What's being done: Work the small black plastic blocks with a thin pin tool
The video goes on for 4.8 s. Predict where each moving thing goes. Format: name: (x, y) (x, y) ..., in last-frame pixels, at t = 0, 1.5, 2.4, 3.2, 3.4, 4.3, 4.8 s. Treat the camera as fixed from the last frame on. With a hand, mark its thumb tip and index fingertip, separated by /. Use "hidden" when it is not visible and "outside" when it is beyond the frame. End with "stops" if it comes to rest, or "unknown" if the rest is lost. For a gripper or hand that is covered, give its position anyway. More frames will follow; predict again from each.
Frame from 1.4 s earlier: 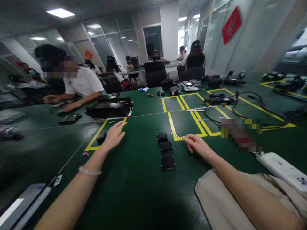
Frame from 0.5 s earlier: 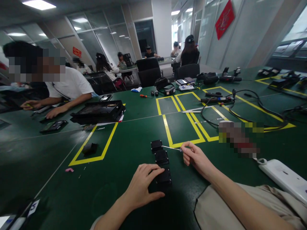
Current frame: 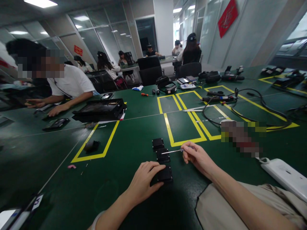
thin metal pin tool (small screwdriver): (177, 151) (185, 166) (175, 165) (170, 164) stops
right hand: (184, 147)/(183, 150) (177, 167)/(180, 170) (171, 168)/(176, 169) (171, 166)/(173, 162) (171, 169)/(170, 165) (170, 167)/(173, 165) (170, 168)/(170, 163)

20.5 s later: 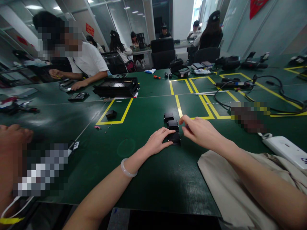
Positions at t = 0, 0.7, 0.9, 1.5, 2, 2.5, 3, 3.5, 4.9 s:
thin metal pin tool (small screwdriver): (180, 126) (180, 126) (181, 125) (180, 126) (180, 126) (180, 126) (180, 126) (170, 124) (178, 126)
right hand: (182, 127)/(181, 125) (182, 127)/(182, 126) (182, 128)/(181, 125) (181, 127)/(182, 127) (182, 127)/(181, 125) (182, 128)/(180, 125) (182, 128)/(181, 126) (171, 124)/(177, 127) (177, 124)/(180, 126)

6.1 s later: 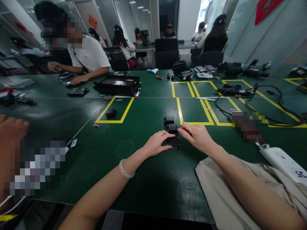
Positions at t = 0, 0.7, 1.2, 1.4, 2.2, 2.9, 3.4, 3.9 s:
right hand: (178, 131)/(182, 134) (180, 132)/(179, 130) stops

